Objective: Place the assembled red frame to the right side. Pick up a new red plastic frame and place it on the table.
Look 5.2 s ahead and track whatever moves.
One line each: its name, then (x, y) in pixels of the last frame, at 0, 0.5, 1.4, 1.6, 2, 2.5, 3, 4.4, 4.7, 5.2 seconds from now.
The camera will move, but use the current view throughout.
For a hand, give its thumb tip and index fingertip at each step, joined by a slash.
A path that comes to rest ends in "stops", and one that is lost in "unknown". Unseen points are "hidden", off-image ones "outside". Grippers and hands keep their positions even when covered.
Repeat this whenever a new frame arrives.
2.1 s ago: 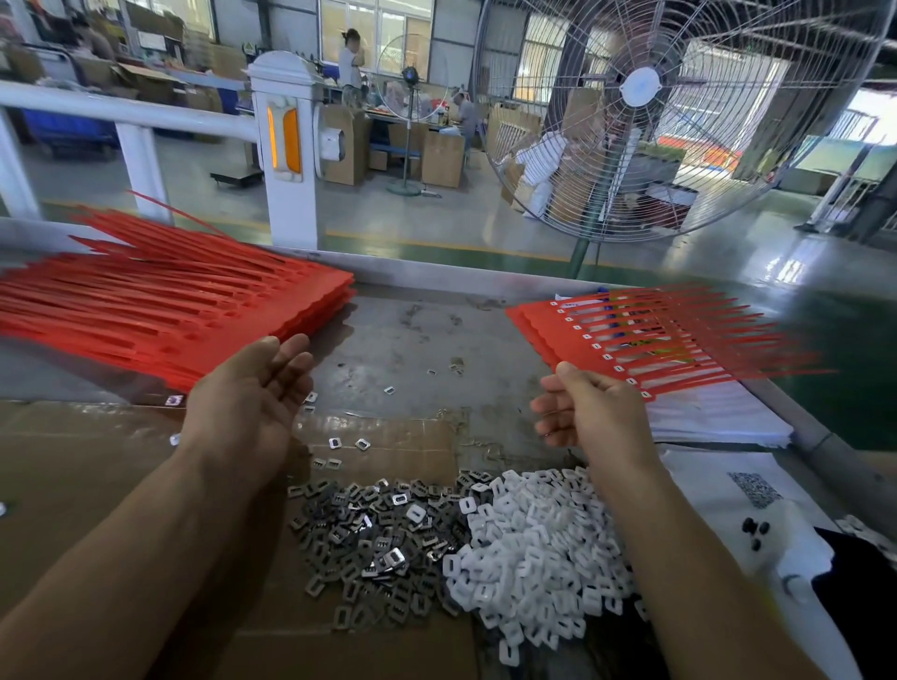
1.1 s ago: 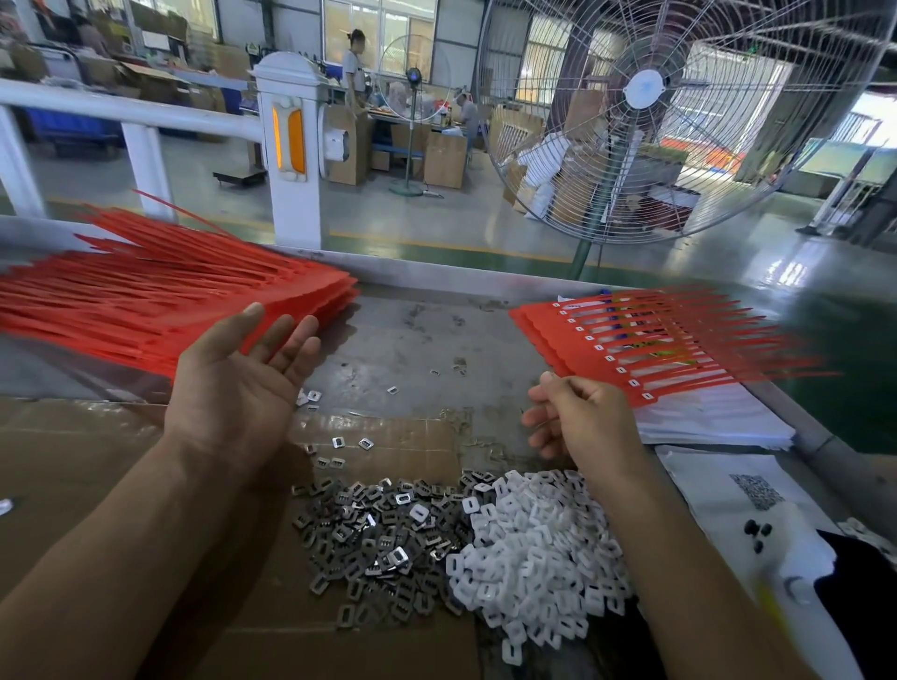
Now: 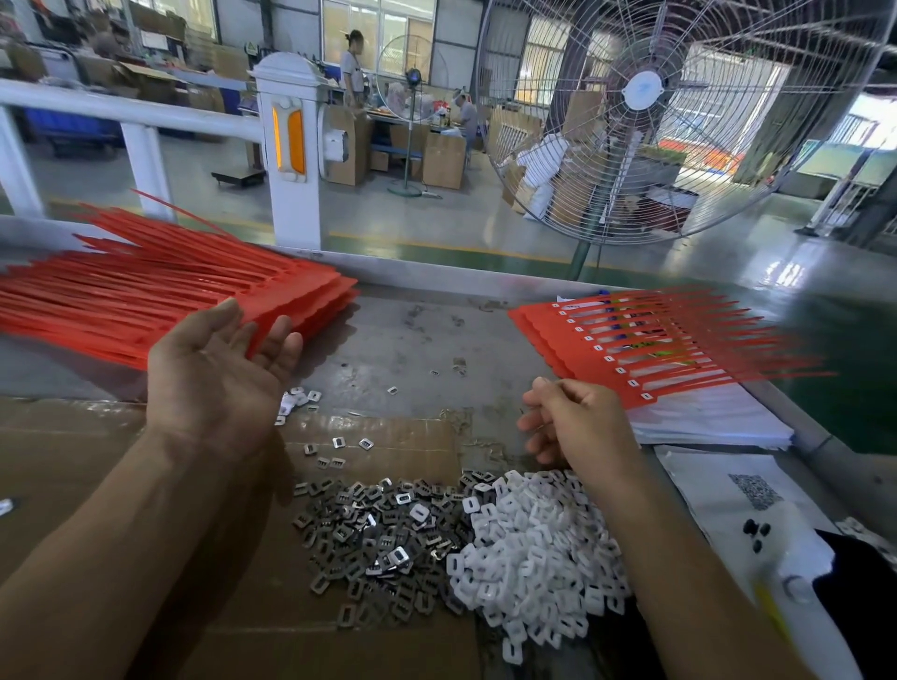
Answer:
red plastic seal frame: (213, 300) (264, 312) (359, 298) (383, 307) (412, 313) (447, 355) (453, 383) (460, 396) (450, 382) (450, 382)
small metal fastener: hidden hidden hidden hidden hidden hidden hidden (421, 507) (414, 473) (421, 446)
left hand: (237, 311)/(253, 302) (356, 341)/(373, 329) (385, 350)/(404, 338) (396, 359)/(431, 326) (389, 384)/(432, 341) (360, 381)/(374, 393) (359, 417)/(355, 385) (379, 437)/(381, 386) (376, 436)/(380, 392) (385, 404)/(386, 390)
right hand: (538, 381)/(523, 405) (538, 382)/(524, 404) (520, 360)/(485, 405) (508, 360)/(458, 414) (465, 397)/(439, 413) (554, 375)/(556, 373) (562, 397)/(565, 392) (421, 504)/(422, 501) (417, 469)/(419, 471) (415, 441)/(410, 451)

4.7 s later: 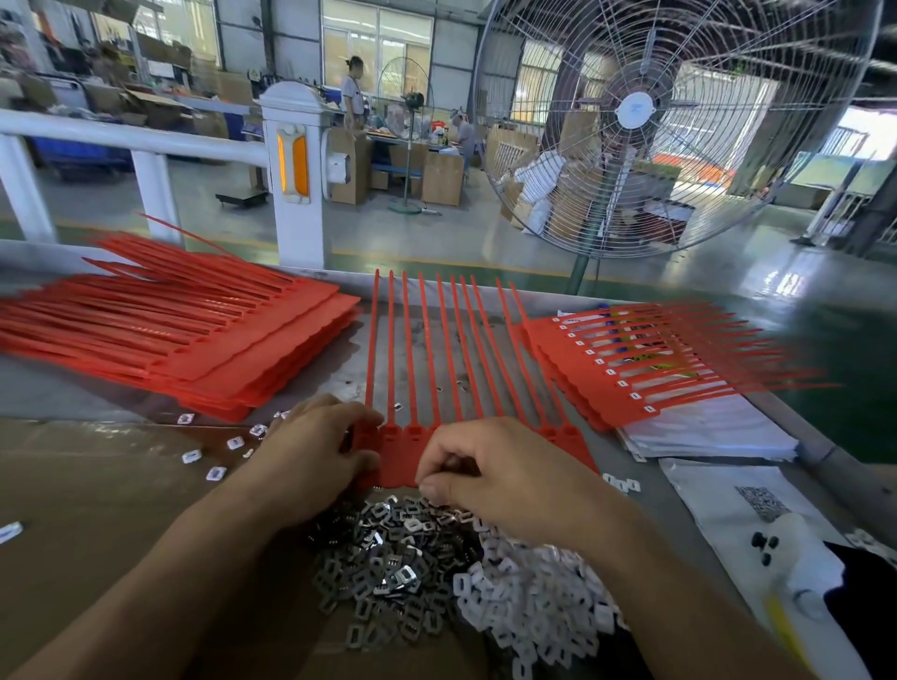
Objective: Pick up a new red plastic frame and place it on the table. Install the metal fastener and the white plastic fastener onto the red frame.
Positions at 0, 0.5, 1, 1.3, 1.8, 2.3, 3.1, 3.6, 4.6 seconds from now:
small metal fastener: (421, 489) (427, 462) (434, 436) (429, 439) (427, 426) (371, 411) (369, 433) stops
left hand: (381, 453)/(384, 409) (390, 420)/(391, 407) (430, 448)/(436, 430) (424, 450)/(435, 428) (430, 441)/(435, 428) (368, 406)/(370, 409) (357, 432)/(370, 428) (355, 438)/(375, 436) (346, 422)/(367, 417)
right hand: (424, 485)/(425, 487) (421, 457)/(416, 467) (435, 438)/(418, 439) (434, 444)/(422, 440) (432, 419)/(432, 431) (462, 412)/(450, 411) (459, 417)/(448, 418) (459, 423)/(448, 424) (463, 425)/(453, 427)

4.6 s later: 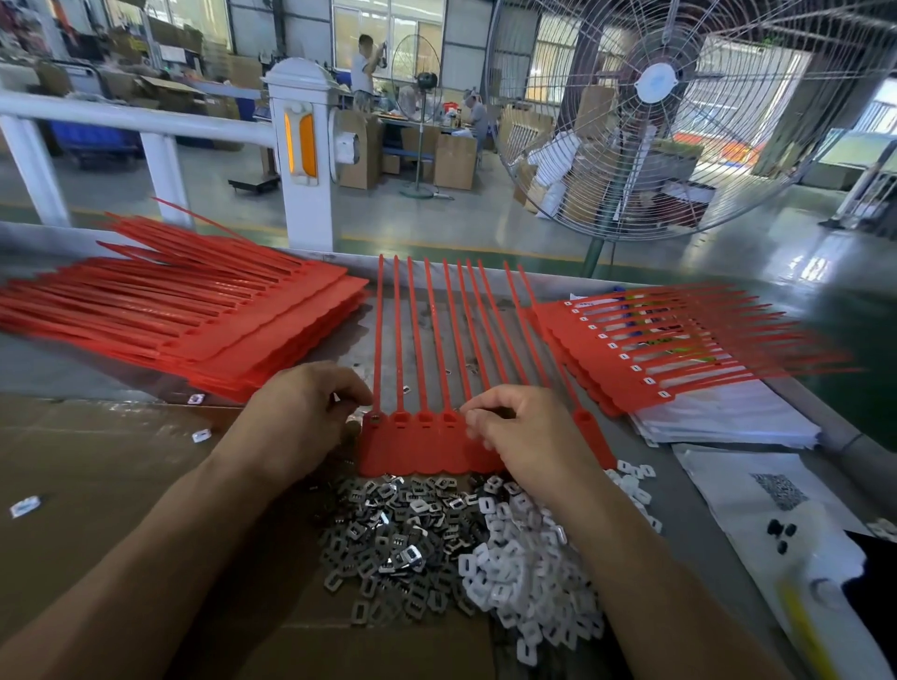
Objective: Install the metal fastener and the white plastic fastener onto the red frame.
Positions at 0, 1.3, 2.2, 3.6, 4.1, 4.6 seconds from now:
small metal fastener: hidden (444, 404) (437, 396) (403, 419) stops
left hand: (353, 403)/(374, 399) (438, 426)/(445, 411) (431, 405)/(434, 402) (404, 413)/(405, 410) (384, 414)/(405, 410) (372, 413)/(410, 411)
right hand: (471, 408)/(460, 410) (445, 405)/(431, 384) (442, 394)/(429, 411) (455, 397)/(447, 415) (410, 498)/(415, 472) (416, 508)/(421, 488)

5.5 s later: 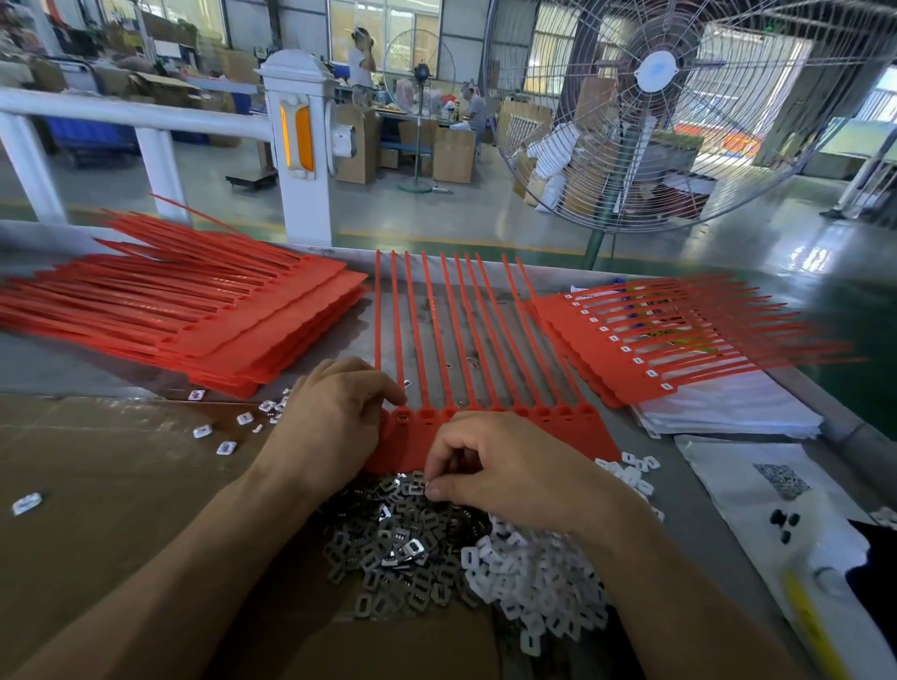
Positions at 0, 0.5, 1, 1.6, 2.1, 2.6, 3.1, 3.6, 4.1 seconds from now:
small metal fastener: hidden hidden (403, 480) (442, 391) (442, 404) (425, 408) (425, 410) hidden hidden
left hand: (371, 400)/(406, 397) (376, 397)/(407, 395) (379, 398)/(409, 396) (428, 410)/(437, 391) (437, 417)/(444, 407) (422, 409)/(425, 402) (422, 406)/(423, 401) (425, 398)/(424, 400) (447, 402)/(445, 396)
right hand: (425, 490)/(431, 484) (429, 464)/(437, 476) (411, 480)/(413, 482) (447, 397)/(439, 377) (452, 396)/(438, 374) (476, 404)/(452, 391) (464, 402)/(448, 389) (457, 398)/(445, 387) (455, 383)/(445, 398)

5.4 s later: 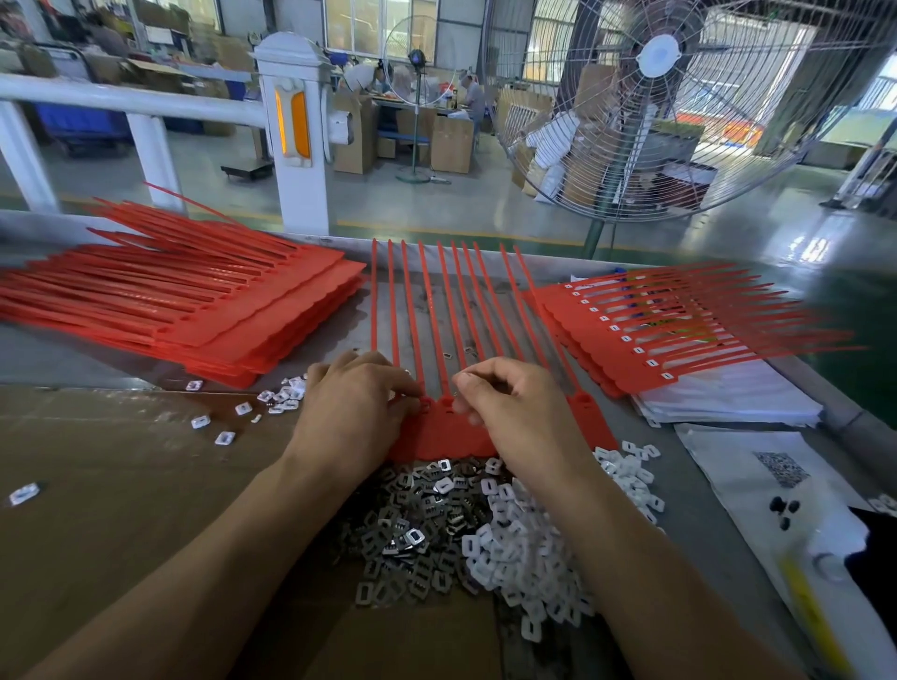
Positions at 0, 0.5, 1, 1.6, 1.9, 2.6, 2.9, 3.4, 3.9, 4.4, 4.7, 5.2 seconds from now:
small metal fastener: hidden (400, 468) (407, 460) hidden hidden (463, 379) (457, 380) (457, 375) (465, 380) (445, 398) stops
left hand: (419, 394)/(424, 386) (397, 396)/(404, 379) (394, 395)/(405, 378) (399, 387)/(391, 390) (402, 391)/(397, 390) (408, 394)/(403, 395) (408, 393)/(403, 394) (405, 392)/(401, 395) (404, 392)/(400, 396) (400, 387)/(397, 392) stops
right hand: (462, 373)/(448, 384) (395, 481)/(400, 465) (407, 453)/(411, 456) (410, 439)/(397, 430) (428, 411)/(417, 409) (461, 383)/(456, 371) (456, 384)/(451, 369) (456, 377)/(455, 378) (468, 378)/(464, 379) (448, 388)/(446, 397) (443, 388)/(441, 396) (441, 389)/(441, 389)

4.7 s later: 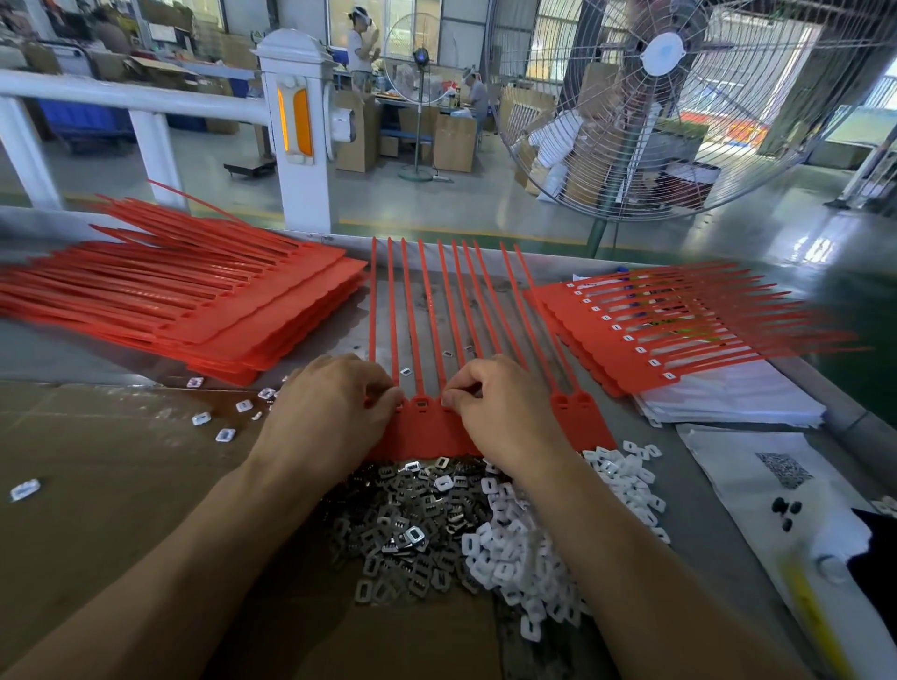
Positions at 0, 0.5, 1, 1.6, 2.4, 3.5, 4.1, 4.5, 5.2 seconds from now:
small metal fastener: hidden hidden hidden hidden hidden (438, 465) (431, 450) (476, 371) (475, 392)
right hand: (444, 387)/(442, 395) (442, 388)/(442, 388) (443, 391)/(445, 392) (451, 384)/(447, 387) (466, 394)/(448, 390) (445, 461)/(431, 459) (432, 437)/(433, 446) (482, 377)/(474, 375) (476, 378)/(476, 384)

